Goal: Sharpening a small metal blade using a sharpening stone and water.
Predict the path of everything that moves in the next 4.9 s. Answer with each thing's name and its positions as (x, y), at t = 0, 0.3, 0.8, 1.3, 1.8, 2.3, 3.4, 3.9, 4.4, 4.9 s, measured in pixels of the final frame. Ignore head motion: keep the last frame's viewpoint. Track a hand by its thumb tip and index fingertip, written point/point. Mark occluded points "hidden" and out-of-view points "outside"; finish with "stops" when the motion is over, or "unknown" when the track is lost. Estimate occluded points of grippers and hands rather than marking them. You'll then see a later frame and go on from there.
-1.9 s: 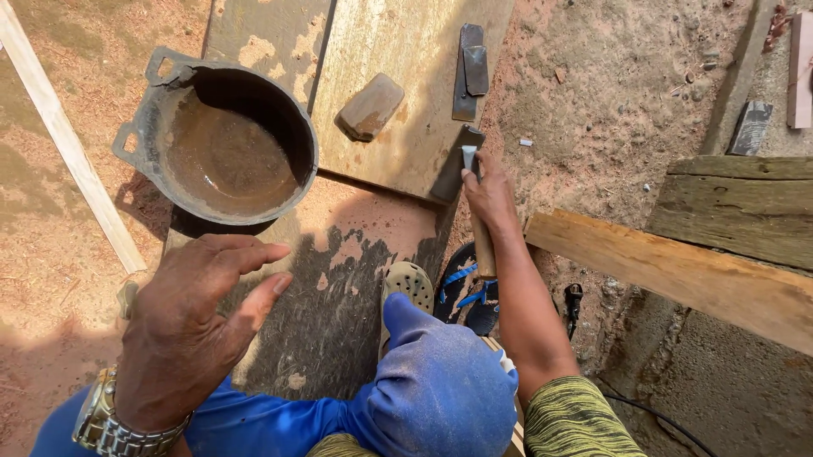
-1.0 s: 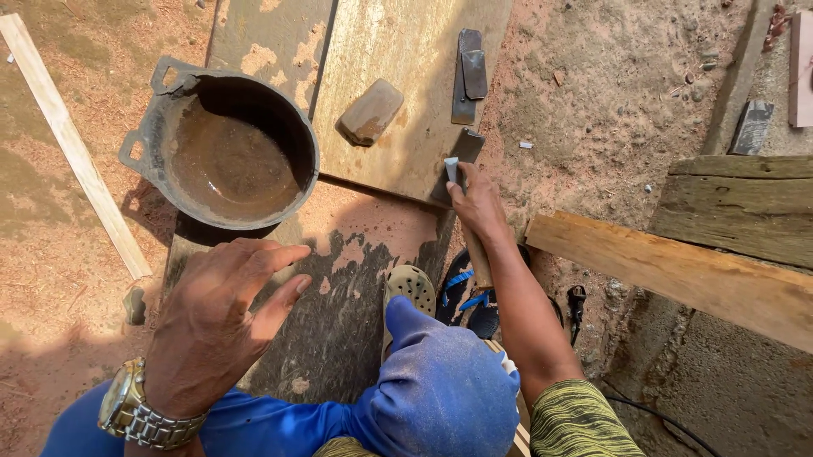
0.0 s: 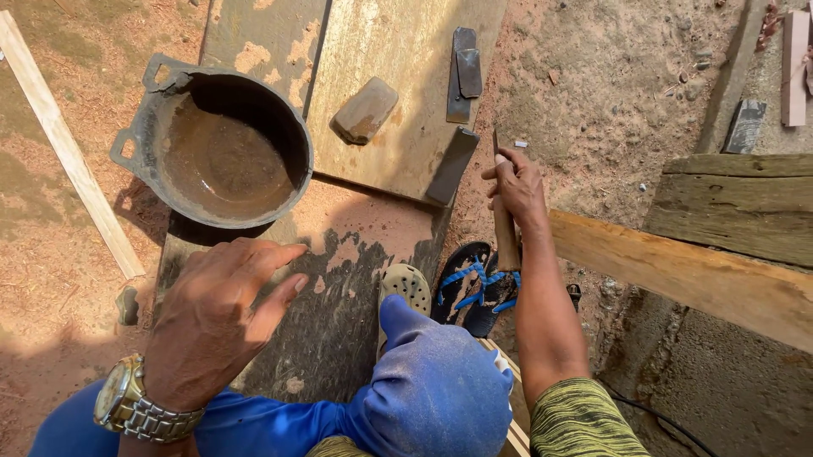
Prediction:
wooden-handled chisel: (502, 203) (475, 211) (483, 211) (477, 212) (496, 186) (489, 210) (495, 195) (506, 191) (484, 204) (486, 208)
right hand: (497, 162)/(501, 150) (470, 177)/(471, 178) (472, 176)/(476, 183) (478, 168)/(482, 177) (491, 162)/(493, 163) (465, 188)/(462, 169) (472, 178)/(476, 163) (490, 163)/(500, 144) (469, 181)/(475, 161) (464, 186)/(467, 172)

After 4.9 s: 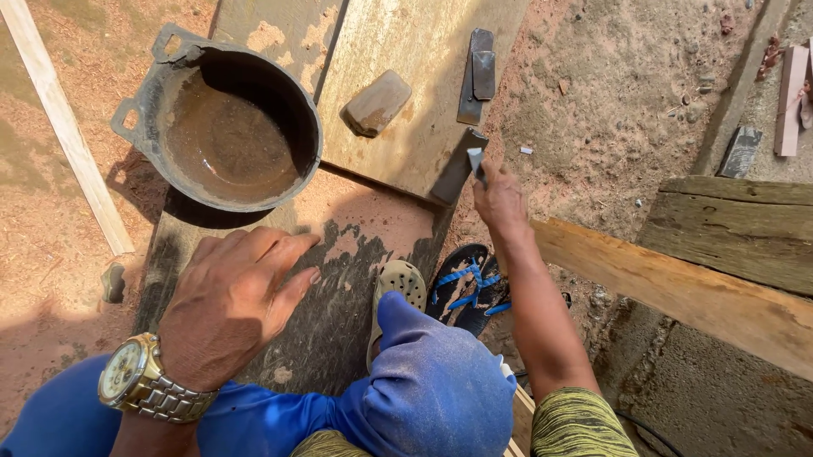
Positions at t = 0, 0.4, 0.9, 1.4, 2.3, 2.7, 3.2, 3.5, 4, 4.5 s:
wooden-handled chisel: (489, 208) (499, 195) (516, 193) (484, 212) (473, 177) (267, 183) (258, 165) (272, 163) (388, 253) (407, 271)
left hand: (311, 282)/(311, 239) (315, 283)/(318, 237) (311, 284)/(312, 238) (317, 285)/(321, 240) (314, 290)/(309, 247) (306, 328)/(295, 280) (300, 352)/(289, 310) (292, 328)/(279, 282) (298, 220)/(276, 169) (354, 225)/(355, 191)
right hand: (469, 184)/(473, 170) (482, 175)/(484, 165) (512, 159)/(510, 151) (481, 180)/(478, 173) (466, 154)/(472, 137) (258, 146)/(251, 136) (257, 116)/(267, 117) (263, 155)/(269, 150) (374, 231)/(357, 231) (400, 257)/(380, 252)

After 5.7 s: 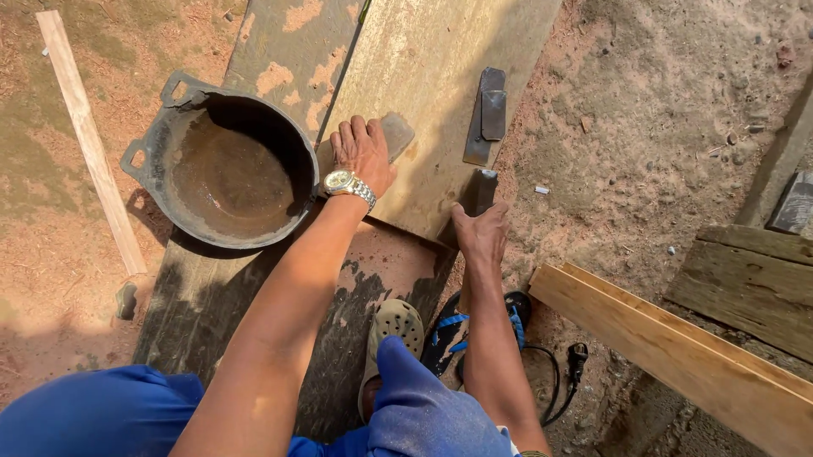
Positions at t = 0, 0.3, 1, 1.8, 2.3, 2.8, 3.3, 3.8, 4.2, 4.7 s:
wooden-handled chisel: (478, 231) (488, 159) (477, 196) (539, 311) (533, 312) (515, 302) (520, 309) (521, 315) (509, 313) (483, 271)
long rectangular sharpening stone: (464, 211) (463, 148) (395, 133) stops
short worn sharpening stone: (386, 140) (429, 205) (444, 209) stops
left hand: (390, 169)/(372, 128) (439, 222)/(418, 187) (272, 183)/(242, 138) (431, 269)/(452, 229) (433, 164)/(416, 102) (290, 186)/(257, 138) (287, 176)/(254, 128) (443, 230)/(458, 186) (427, 273)/(452, 231) (351, 301)/(356, 292)
right hand: (455, 204)/(494, 206) (453, 138)/(490, 138) (445, 156)/(466, 155) (544, 270)/(545, 266) (536, 274)/(537, 271) (511, 264)/(516, 260) (513, 274)/(520, 268) (525, 277)/(523, 273) (511, 276)/(517, 262) (465, 246)/(479, 219)

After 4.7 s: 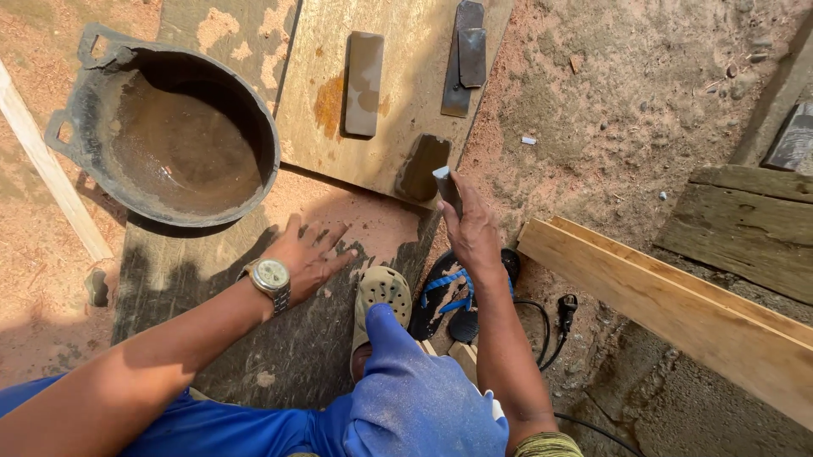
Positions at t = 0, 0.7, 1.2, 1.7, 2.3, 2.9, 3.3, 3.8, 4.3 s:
wooden-handled chisel: (465, 228) (450, 227) (447, 235) (451, 228) (453, 229) (451, 227) (435, 252) (449, 228) (453, 232)
left hand: (327, 269)/(333, 259) (204, 376)/(202, 310) (198, 377)/(192, 309) (199, 371)/(193, 303) (193, 372)/(193, 297) (190, 376)/(189, 304) (192, 372)/(196, 295) stops
right hand: (444, 203)/(459, 173) (423, 190)/(437, 161) (419, 194)/(432, 164) (427, 187)/(439, 164) (430, 187)/(443, 165) (428, 186)/(441, 167) (419, 192)/(429, 167) (427, 184)/(441, 165) (426, 185)/(437, 167)

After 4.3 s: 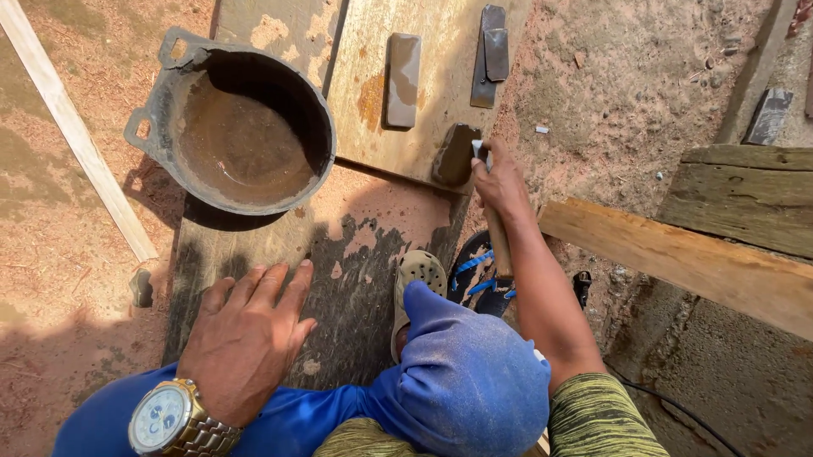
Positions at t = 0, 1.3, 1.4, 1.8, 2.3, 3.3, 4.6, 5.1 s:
wooden-handled chisel: (492, 209) (478, 218) (485, 221) (492, 206) (491, 220) (483, 214) (499, 203) (522, 205)
right hand: (466, 167)/(473, 152) (465, 164)/(473, 148) (462, 172)/(469, 154) (470, 164)/(477, 150) (466, 174)/(473, 156) (470, 166)/(475, 151) (472, 167)/(477, 149) (502, 162)/(505, 141)

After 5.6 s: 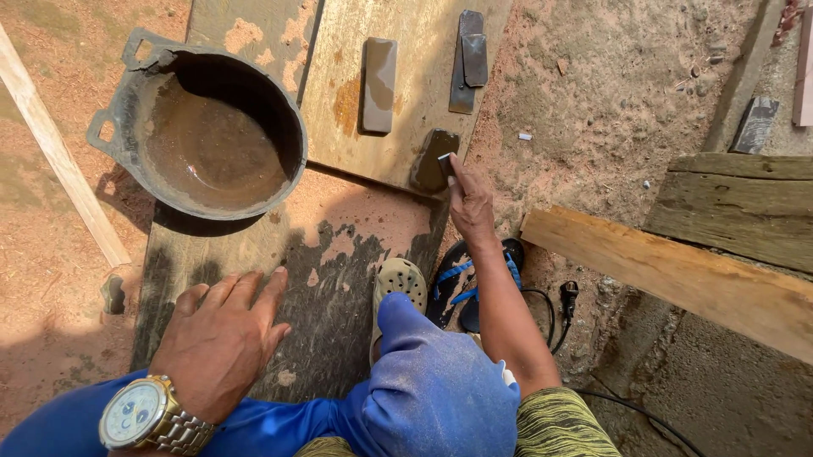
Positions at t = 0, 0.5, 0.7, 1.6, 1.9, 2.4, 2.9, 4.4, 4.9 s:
wooden-handled chisel: (470, 215) (476, 202) (464, 216) (476, 201) (473, 199) (478, 198) (471, 214) (476, 199) (478, 209)

